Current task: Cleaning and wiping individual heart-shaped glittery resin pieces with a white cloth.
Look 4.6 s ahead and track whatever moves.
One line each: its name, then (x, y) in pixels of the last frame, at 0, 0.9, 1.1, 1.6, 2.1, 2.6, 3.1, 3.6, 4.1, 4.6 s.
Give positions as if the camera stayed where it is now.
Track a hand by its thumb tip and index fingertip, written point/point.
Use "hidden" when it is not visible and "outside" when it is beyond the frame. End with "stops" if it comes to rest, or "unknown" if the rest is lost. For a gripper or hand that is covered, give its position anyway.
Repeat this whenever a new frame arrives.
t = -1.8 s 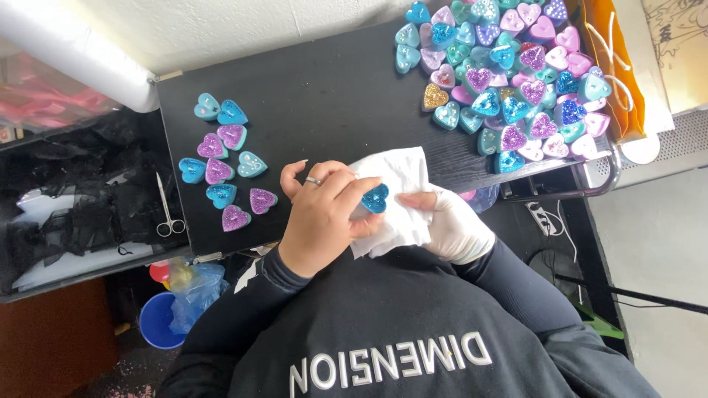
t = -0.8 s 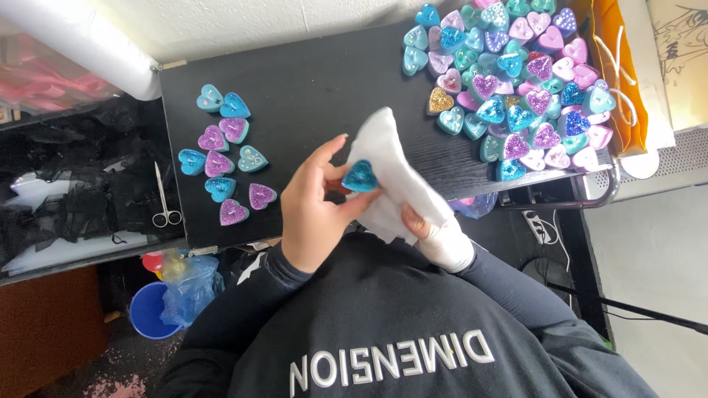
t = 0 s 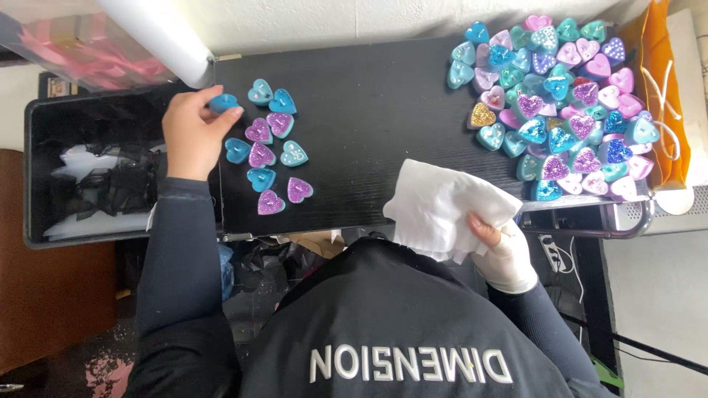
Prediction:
white cloth: (445, 208) (470, 217) (462, 211) (473, 195) (518, 238) (508, 239) (513, 236) (521, 216) (435, 227) (461, 190)
blue glitter resin heart: (222, 104) (247, 107) stops
light blue beaded resin heart: (490, 137) (490, 137) (490, 137) (490, 137) (490, 137) (490, 137) (486, 157) (486, 195) (415, 207) (395, 185)
left hand: (235, 109)/(216, 88) (442, 228)/(439, 191) (439, 217)/(437, 196) (452, 234)/(458, 202) (476, 182)/(479, 154) (505, 155)/(516, 119) (494, 180)/(507, 147) (497, 219)/(514, 179) (427, 228)/(405, 167) (405, 206)/(395, 150)
right hand: (475, 218)/(465, 188) (491, 229)/(480, 196) (471, 230)/(469, 206) (468, 222)/(455, 179) (517, 239)/(514, 219) (512, 242)/(506, 222) (515, 238)/(510, 218) (521, 223)/(523, 197) (438, 221)/(433, 192) (463, 197)/(460, 165)

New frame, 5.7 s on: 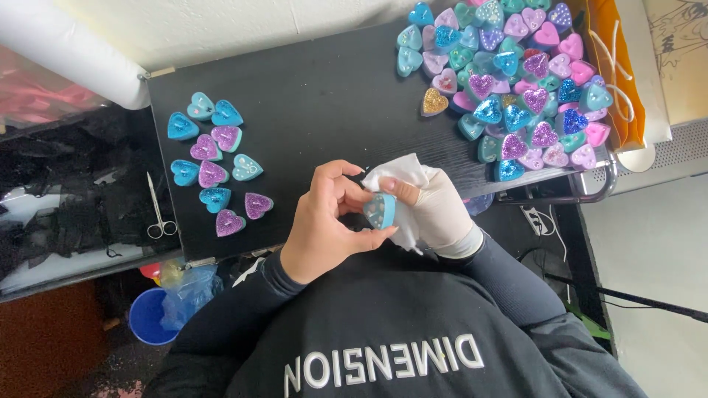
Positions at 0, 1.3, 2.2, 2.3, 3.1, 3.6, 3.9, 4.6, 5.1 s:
white cloth: (403, 190) (418, 165) (392, 208) (398, 201) (408, 199) (389, 211) (385, 218) (413, 226) (420, 222)
light blue beaded resin heart: (379, 211) (366, 198) (380, 227) (376, 223) (366, 201) (385, 204) (379, 200) (380, 193) (380, 200)
left hand: (388, 229)/(358, 169) (372, 216)/(342, 166) (382, 244)/(352, 195) (378, 239)/(353, 205) (371, 221)/(343, 177) (385, 223)/(380, 176) (383, 218)/(370, 171) (370, 207)/(373, 174) (375, 221)/(364, 144)
right hand: (388, 182)/(377, 177) (421, 169)/(415, 148) (389, 218)/(376, 199) (397, 211)/(384, 197) (418, 201)/(400, 182) (402, 213)/(372, 190) (395, 203)/(371, 197) (393, 190)/(378, 204) (391, 180)/(366, 188)

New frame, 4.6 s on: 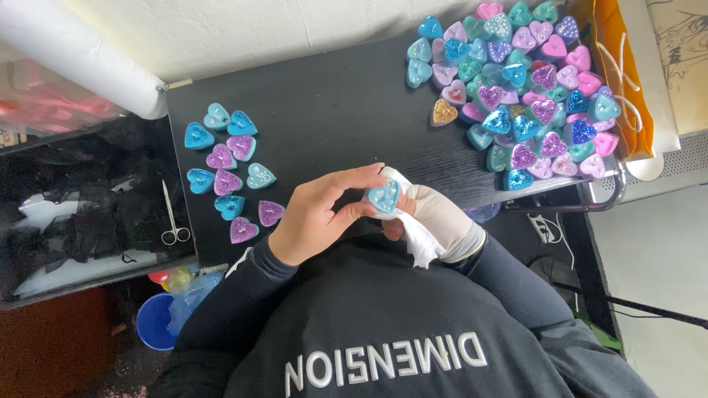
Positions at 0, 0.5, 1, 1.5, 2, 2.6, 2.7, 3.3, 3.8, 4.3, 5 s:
white cloth: (416, 230) (423, 227) (388, 199) (387, 205) (428, 190) (424, 183) (424, 184) (433, 210) (441, 206) (428, 184) (391, 189)
light blue beaded resin heart: (384, 197) (384, 204) (361, 182) (356, 182) (344, 187) (166, 97) (176, 99) (183, 97) stops
gold glitter resin heart: (444, 113) (444, 113) (444, 113) (444, 113) (444, 113) (444, 113) (444, 113) (444, 113) (443, 103) (411, 174) (376, 181)
left hand: (374, 211)/(377, 178) (379, 225)/(369, 149) (380, 196)/(335, 136) (375, 197)/(330, 127) (352, 202)/(316, 139) (175, 106)/(140, 72) (183, 106)/(152, 71) (388, 152)/(378, 115) (443, 117)/(438, 77) (415, 185)/(403, 131) (387, 193)/(352, 141)
right hand: (397, 194)/(382, 208) (395, 184)/(370, 192) (389, 195)/(378, 184) (394, 214)/(378, 202) (434, 180)/(423, 164) (432, 174)/(425, 159) (432, 175)/(426, 159) (440, 209)/(429, 204) (450, 208)/(439, 200) (436, 179)/(431, 150) (376, 206)/(392, 168)

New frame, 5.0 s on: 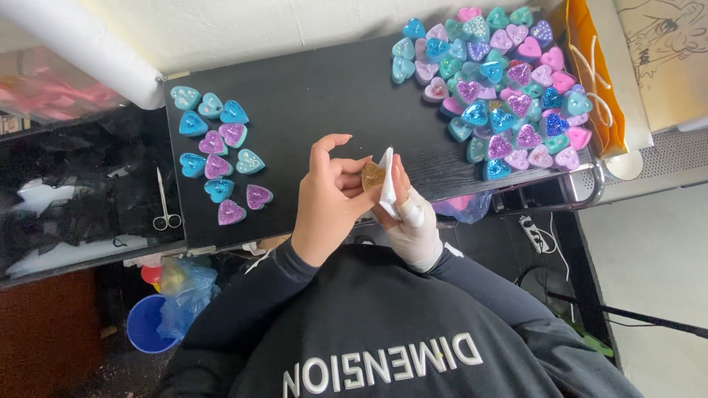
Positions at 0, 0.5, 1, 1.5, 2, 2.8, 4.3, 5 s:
white cloth: (388, 186) (406, 193) (400, 215) (375, 221) (394, 205) (387, 184) (386, 218) (392, 212)
gold glitter resin heart: (373, 176) (407, 177) (390, 194) (369, 175) (349, 168) (371, 182) (357, 201) (369, 199)
left hand: (384, 188)/(350, 138) (390, 211)/(372, 144) (390, 211)/(390, 165) (371, 189)/(363, 153) (361, 186)/(343, 138) (387, 201)/(365, 170) (367, 221)/(365, 184) (369, 218)/(368, 174)
right hand: (374, 203)/(389, 165) (397, 198)/(403, 158) (405, 198)/(393, 173) (389, 219)/(372, 188) (421, 186)/(395, 186) (382, 205)/(381, 176) (391, 237)/(391, 199) (400, 223)/(408, 177)

